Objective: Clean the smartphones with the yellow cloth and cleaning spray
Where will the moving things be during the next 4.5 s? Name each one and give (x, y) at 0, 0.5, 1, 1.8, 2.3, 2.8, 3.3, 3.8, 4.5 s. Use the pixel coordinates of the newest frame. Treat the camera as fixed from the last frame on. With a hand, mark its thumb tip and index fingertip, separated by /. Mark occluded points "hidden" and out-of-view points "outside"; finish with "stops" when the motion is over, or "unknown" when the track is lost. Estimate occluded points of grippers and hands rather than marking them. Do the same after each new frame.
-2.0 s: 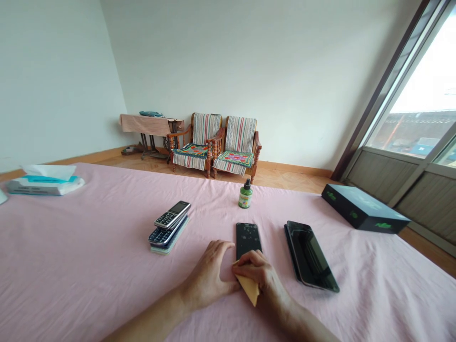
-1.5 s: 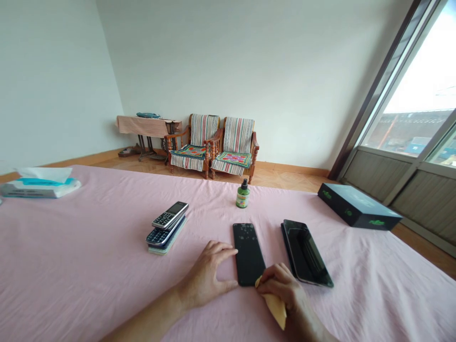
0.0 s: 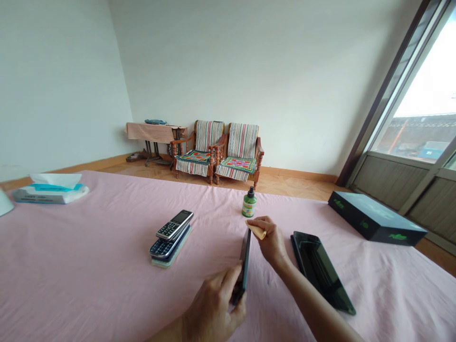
dark smartphone: (244, 263) (244, 259) (243, 260) (245, 251) (246, 253) (249, 256) (252, 259) (253, 259) (258, 259)
yellow cloth: (257, 231) (252, 268) (249, 270) (250, 287) (255, 302) (255, 305) (254, 241) (257, 260) (265, 285)
left hand: (237, 296)/(250, 276) (237, 296)/(247, 285) (236, 293)/(246, 282) (245, 295)/(249, 282) (254, 295)/(249, 277) (258, 296)/(258, 263) (247, 301)/(247, 258) (249, 303)/(249, 260) (256, 305)/(261, 271)
right hand: (251, 227)/(246, 222) (246, 260)/(237, 248) (249, 263)/(236, 253) (245, 279)/(235, 261) (245, 302)/(239, 278) (245, 298)/(238, 279) (252, 239)/(244, 241) (255, 252)/(245, 255) (259, 277)/(247, 265)

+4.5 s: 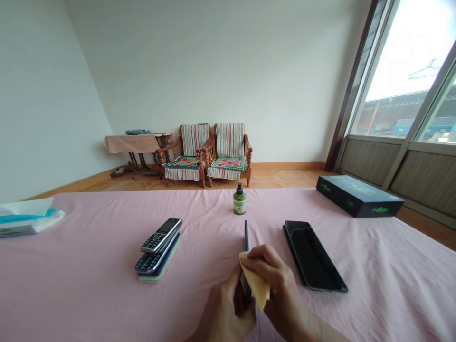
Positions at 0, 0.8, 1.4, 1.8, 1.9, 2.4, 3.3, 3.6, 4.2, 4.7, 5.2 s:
dark smartphone: (247, 256) (236, 264) (237, 263) (235, 263) stops
yellow cloth: (256, 282) (247, 224) (251, 230) (247, 234) (246, 237) (246, 234) (247, 235) (246, 233) (246, 231) (243, 244) (242, 244)
left hand: (252, 304)/(253, 268) (237, 297)/(242, 258) (234, 292)/(238, 257) (230, 285)/(226, 247) (231, 286)/(226, 247) (231, 287)/(227, 249) (233, 287)/(227, 247) (233, 287)/(227, 248) (233, 287)/(229, 248) (232, 286)/(227, 247) (229, 282)/(225, 247)
right hand: (250, 275)/(236, 265) (249, 229)/(242, 234) (250, 234)/(246, 244) (246, 236)/(240, 234) (244, 238)/(238, 236) (241, 232)/(237, 234) (241, 232)/(237, 234) (241, 230)/(236, 231) (241, 234)/(235, 230) (239, 239)/(233, 236) (239, 243)/(233, 241)

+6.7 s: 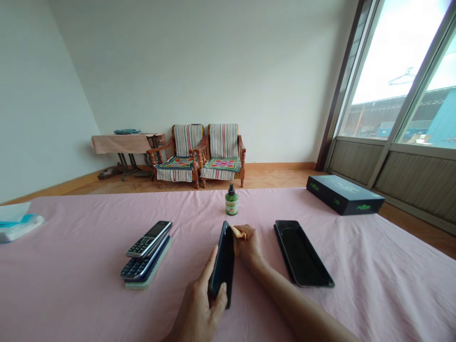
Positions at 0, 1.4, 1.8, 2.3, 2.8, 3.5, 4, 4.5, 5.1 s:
dark smartphone: (224, 262) (228, 264) (227, 264) (228, 265) (227, 260) (225, 253) (222, 252) (229, 260) (230, 265)
yellow cloth: (238, 236) (240, 235) (239, 234) (238, 230) (240, 234) (246, 230) (246, 230) (244, 225) (241, 233)
left hand: (221, 282)/(214, 247) (223, 292)/(223, 248) stops
right hand: (235, 236)/(227, 235) (244, 240)/(236, 242) (242, 239)/(234, 241) (241, 235)/(230, 229) (247, 241)/(238, 240) (246, 231)/(240, 229) (242, 227)/(239, 226) (240, 224)/(235, 217) (243, 232)/(231, 221)

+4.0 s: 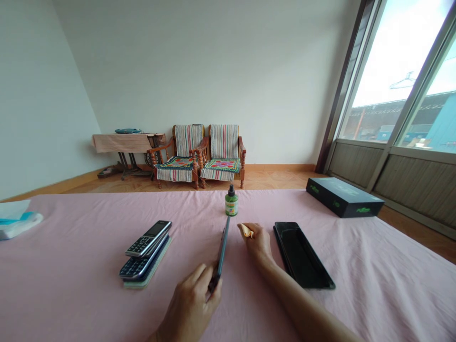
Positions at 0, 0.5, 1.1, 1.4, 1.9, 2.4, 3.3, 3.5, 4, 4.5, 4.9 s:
dark smartphone: (222, 253) (229, 261) (230, 266) (230, 265) (230, 257) (229, 256) (229, 260) (227, 260) (226, 256) (232, 251) (228, 254)
yellow cloth: (246, 231) (244, 226) (241, 234) (238, 244) (236, 294) (231, 296) (239, 230) (240, 226) (230, 290) (241, 282) (247, 283)
left hand: (217, 277)/(222, 276) (220, 293)/(231, 270) (221, 297)/(235, 276) (223, 296)/(233, 289) (227, 302)/(232, 297) (227, 298)/(230, 297) (222, 294)/(228, 297) (221, 293)/(227, 298) (226, 300)/(233, 293) (213, 271)/(222, 262) (214, 270)/(220, 264)
right hand: (242, 228)/(239, 227) (240, 225)/(235, 218) (243, 234)/(231, 221) (242, 241)/(228, 227) (230, 285)/(221, 265) (231, 284)/(218, 263) (236, 234)/(238, 248) (236, 226)/(230, 233) (226, 282)/(213, 268) (239, 275)/(227, 255) (241, 273)/(232, 252)

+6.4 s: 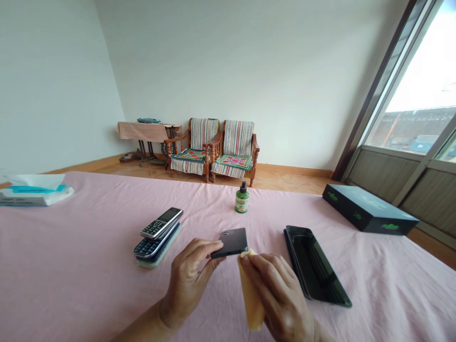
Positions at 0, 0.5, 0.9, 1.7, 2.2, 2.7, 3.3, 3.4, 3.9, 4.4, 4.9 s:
yellow cloth: (251, 294) (253, 295) (251, 298) (258, 291) (245, 300) (240, 305) (240, 305) (242, 304) (243, 303) (240, 303) (246, 304)
left hand: (222, 255)/(226, 248) (222, 258)/(227, 251) (223, 259)/(228, 251) (221, 258)/(225, 251) (224, 262)/(230, 256) (223, 260)/(229, 254) (224, 264)/(230, 257) (224, 263)/(230, 257) (225, 263)/(231, 256) (226, 264)/(233, 259) (224, 263)/(229, 256)
right hand: (258, 283)/(241, 257) (262, 289)/(246, 261) (257, 287)/(242, 264) (260, 277)/(247, 261) (252, 290)/(237, 266) (248, 293)/(233, 271) stops

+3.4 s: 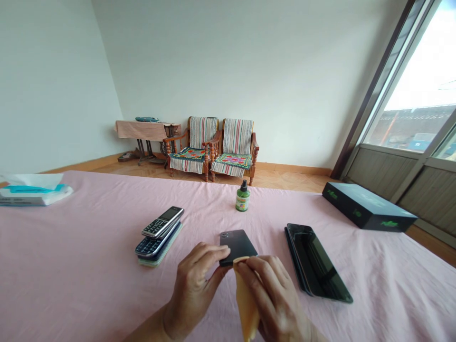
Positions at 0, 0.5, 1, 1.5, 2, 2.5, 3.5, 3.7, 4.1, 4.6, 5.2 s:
yellow cloth: (246, 302) (247, 301) (244, 301) (250, 302) (245, 304) (241, 306) (237, 307) (248, 305) (252, 300) (248, 302) (269, 282)
left hand: (226, 262)/(233, 256) (227, 261)/(234, 254) (229, 262)/(235, 257) (226, 261)/(232, 255) (227, 262)/(233, 256) (227, 263)/(234, 257) (233, 266)/(235, 263) (230, 262)/(232, 258) (229, 260)/(230, 255) (230, 262)/(230, 256) (232, 269)/(233, 266)
right hand: (252, 289)/(237, 267) (253, 287)/(238, 266) (251, 286)/(238, 264) (251, 289)/(239, 267) (250, 289)/(238, 269) (244, 295)/(230, 272) (245, 298)/(229, 272) (252, 296)/(234, 270) (254, 293)/(238, 265) (253, 293)/(239, 267) (268, 264)/(258, 259)

